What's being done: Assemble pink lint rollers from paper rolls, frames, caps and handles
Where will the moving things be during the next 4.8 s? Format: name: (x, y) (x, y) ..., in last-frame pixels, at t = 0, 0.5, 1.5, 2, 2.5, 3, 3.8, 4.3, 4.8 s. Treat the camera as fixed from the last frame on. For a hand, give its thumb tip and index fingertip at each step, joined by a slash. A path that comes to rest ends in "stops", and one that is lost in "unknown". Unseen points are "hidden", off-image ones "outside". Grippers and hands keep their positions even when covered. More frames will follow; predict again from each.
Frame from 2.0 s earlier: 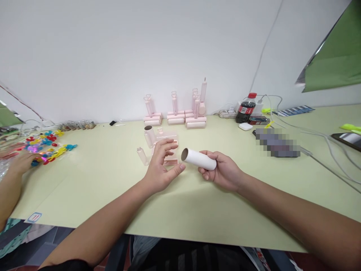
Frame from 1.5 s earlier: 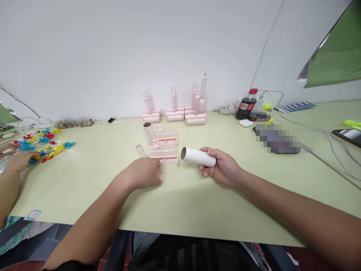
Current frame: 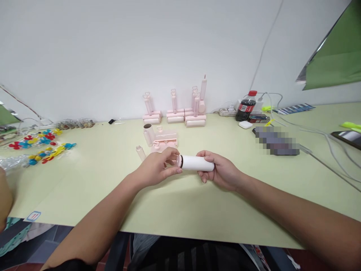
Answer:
white paper roll: (197, 163) (198, 164) (202, 156) (200, 159) (202, 158) (196, 173) (194, 179) (194, 173) (202, 172)
round pink end cap: (179, 161) (181, 162) (187, 152) (185, 157) (187, 156) (180, 178) (182, 190) (181, 188) hidden
pink roller frame: hidden hidden (169, 161) (172, 170) (167, 158) (171, 161) (182, 170) (182, 162) (190, 167)
left hand: (181, 170)/(178, 158) (182, 171)/(180, 159) (164, 166)/(162, 166) (165, 172)/(164, 176) (165, 158)/(172, 151) (181, 156)/(179, 151) (192, 172)/(192, 164) (190, 169)/(191, 160) (195, 176)/(195, 166)
right hand: (202, 158)/(199, 158) (202, 159)/(198, 159) (207, 153)/(203, 151) (206, 154)/(202, 153) (208, 153)/(204, 152) (199, 165)/(197, 164) (197, 170)/(195, 165) (201, 157)/(195, 164) (200, 169)/(191, 172)

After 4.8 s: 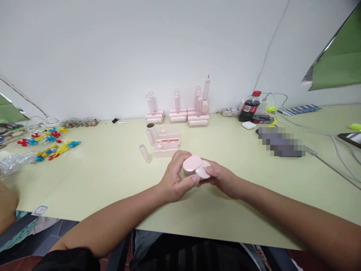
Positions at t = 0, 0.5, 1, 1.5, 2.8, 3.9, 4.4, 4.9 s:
white paper roll: (204, 171) (204, 168) (204, 169) (204, 165) (204, 158) (203, 164) (200, 165) (204, 151)
translucent pink handle: (145, 154) (145, 154) (145, 154) (145, 154) (145, 154) (184, 169) (181, 170) (186, 167)
left hand: (198, 175)/(197, 165) (198, 172)/(192, 168) (197, 174)/(191, 171) (196, 170)/(194, 164) (145, 148)/(141, 136) (185, 172)/(186, 178) (187, 172)/(187, 176) (191, 168)/(188, 168)
right hand: (203, 168)/(193, 171) (196, 174)/(201, 168) (196, 173)/(204, 170) (196, 168)/(205, 166) (198, 166)/(198, 161) (197, 171)/(193, 168) (195, 172)/(192, 168) (200, 167)/(198, 175)

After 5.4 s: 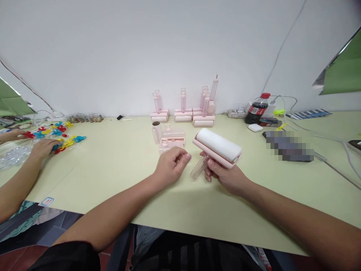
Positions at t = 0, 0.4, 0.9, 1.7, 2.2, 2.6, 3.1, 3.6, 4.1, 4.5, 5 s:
white paper roll: (219, 145) (226, 139) (262, 157) (271, 168) (272, 172) (265, 168) (196, 151) (191, 159) (192, 159) (193, 156) (200, 146)
pink roller frame: (214, 154) (222, 149) (243, 161) (252, 170) (252, 174) (246, 170) (203, 155) (197, 164) (199, 165) (199, 162) (202, 153)
translucent pink handle: (200, 167) (205, 163) (216, 162) (223, 171) (223, 173) (221, 168) (215, 183) (217, 184) (218, 185) (216, 180) (210, 173)
pink heart-loop handle cap: (165, 142) (167, 142) (192, 163) (198, 174) (198, 175) (198, 171) (227, 200) (234, 198) (235, 200) (234, 197) (219, 196)
translucent pink roller cover: (171, 148) (171, 148) (171, 148) (171, 148) (171, 148) (171, 148) (174, 150) (184, 146) (188, 153) (192, 154) (201, 144)
left hand: (188, 154)/(185, 155) (170, 143)/(168, 142) (197, 164)/(193, 161) (202, 172)/(193, 183) (200, 172)/(197, 184) (192, 160)/(189, 160) (170, 158)/(172, 144) (179, 152)/(179, 142) (183, 160)/(187, 147) (190, 163)/(192, 150) (210, 183)/(216, 177)
right hand: (208, 159)/(201, 156) (211, 155)/(209, 153) (215, 161)/(212, 159) (211, 169)/(204, 170) (210, 172)/(202, 173) (208, 168)/(205, 172) (200, 170)/(201, 172) (201, 168)/(200, 176) (201, 167)/(199, 177) (202, 164)/(199, 173) (205, 155)/(200, 166)

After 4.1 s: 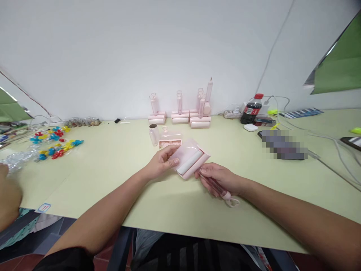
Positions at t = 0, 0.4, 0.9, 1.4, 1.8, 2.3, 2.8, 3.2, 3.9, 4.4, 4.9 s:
white paper roll: (190, 160) (190, 157) (198, 147) (205, 139) (180, 117) (183, 124) (183, 124) (183, 124) hidden hidden hidden
pink roller frame: (196, 166) (197, 163) (200, 154) (207, 140) (182, 114) (181, 123) stops
translucent pink handle: (214, 185) (213, 181) (206, 173) (207, 128) (181, 102) (180, 110) stops
pink heart-loop handle cap: (231, 199) (231, 197) (216, 196) (208, 120) (178, 90) (174, 104) (180, 99) (180, 99) hidden hidden hidden
translucent pink roller cover: (185, 154) (189, 155) (198, 146) (208, 141) (181, 119) (181, 125) stops
white paper roll: (154, 135) (154, 135) (154, 135) (154, 135) (154, 135) (154, 135) (154, 135) (154, 134) (202, 158) (205, 161) (206, 162)
left hand: (180, 161)/(184, 148) (187, 164)/(189, 152) (207, 184)/(213, 177) (209, 131)/(202, 130) (178, 101)/(177, 99) (179, 109)/(175, 106) (141, 85)/(141, 97) (159, 130)/(153, 128) (202, 170)/(196, 154) (186, 160)/(179, 148) (182, 166)/(183, 159)
right hand: (198, 168)/(197, 178) (199, 165)/(197, 174) (201, 156)/(197, 167) (205, 153)/(195, 165) (199, 162)/(192, 169) (195, 168)/(191, 171) (194, 170)/(191, 171) (195, 171)/(192, 172) (208, 156)/(194, 155) (205, 152)/(198, 155) (205, 155)/(198, 157)

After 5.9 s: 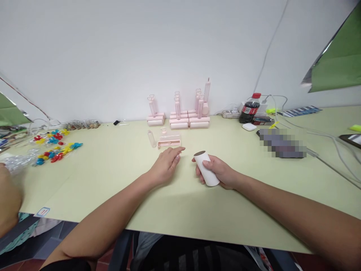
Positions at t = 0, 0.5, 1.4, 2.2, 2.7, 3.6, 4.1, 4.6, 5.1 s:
white paper roll: (206, 169) (205, 175) (204, 176) (209, 178) (208, 178) (209, 168) (207, 165) (200, 158) (198, 160)
round pink end cap: (181, 154) (184, 158) (193, 162) (198, 164) (199, 159) (201, 152) (204, 150) hidden hidden
round pink end cap: (167, 146) (167, 146) (167, 146) (167, 146) (167, 146) (173, 163) (173, 158) (182, 158) (183, 156)
left hand: (180, 157)/(185, 151) (183, 157)/(181, 158) (193, 168)/(194, 159) (199, 195)/(201, 156) (199, 194)/(203, 158) (178, 166)/(170, 167) (182, 157)/(175, 161) (184, 161)/(186, 153) (184, 163)/(185, 149)
right hand: (201, 162)/(195, 162) (198, 172)/(194, 169) (197, 175)/(193, 173) (198, 170)/(194, 170) (196, 172)/(187, 156) (202, 151)/(196, 155) (205, 147)/(199, 152) (205, 152)/(201, 152) (200, 155)/(198, 158)

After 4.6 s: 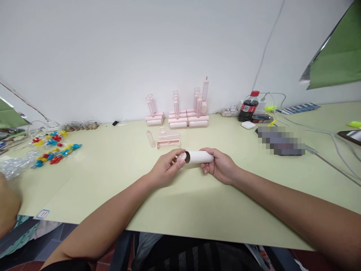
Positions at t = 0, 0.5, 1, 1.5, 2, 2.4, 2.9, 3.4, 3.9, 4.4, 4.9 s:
round pink end cap: (182, 157) (182, 155) (184, 151) (185, 149) (185, 151) (189, 149) (187, 151) (184, 155) (183, 157) stops
pink roller frame: (169, 143) (169, 143) (169, 143) (169, 143) (169, 143) (169, 143) (169, 143) (169, 143) (171, 146) (175, 149) (176, 144)
left hand: (183, 160)/(185, 152) (183, 162)/(185, 148) (186, 164)/(170, 134) (191, 173)/(176, 140) (192, 179)/(183, 143) (182, 163)/(175, 139) (175, 161)/(172, 149) (167, 157)/(161, 149) (166, 157)/(162, 151) (174, 161)/(172, 155) (167, 147)/(165, 139)

